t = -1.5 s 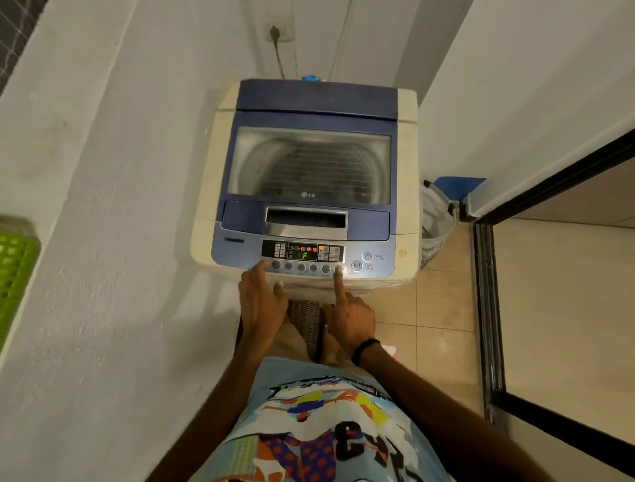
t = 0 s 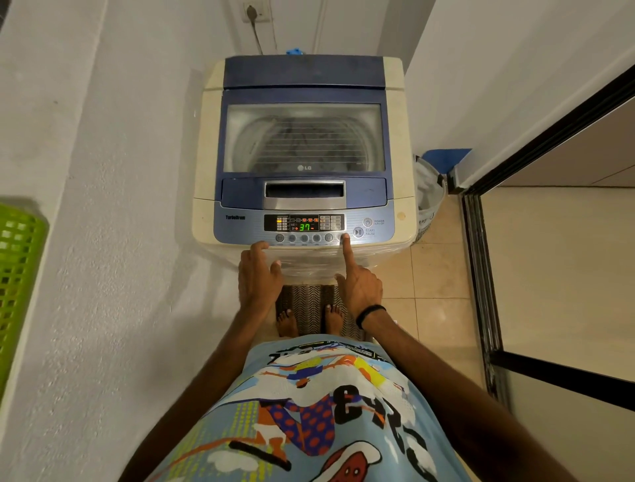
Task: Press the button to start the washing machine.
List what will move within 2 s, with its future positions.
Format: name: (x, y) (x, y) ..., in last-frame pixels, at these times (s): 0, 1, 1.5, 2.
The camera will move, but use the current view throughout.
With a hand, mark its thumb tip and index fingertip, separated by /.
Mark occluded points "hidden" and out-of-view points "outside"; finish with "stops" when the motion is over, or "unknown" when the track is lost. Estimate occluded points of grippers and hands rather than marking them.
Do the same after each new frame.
left hand: (279, 263)/(267, 245) (283, 259)/(271, 242) (280, 257)/(270, 240) (282, 249)/(272, 231)
right hand: (343, 279)/(354, 236) (352, 268)/(366, 228) (351, 264)/(364, 227) (347, 254)/(359, 229)

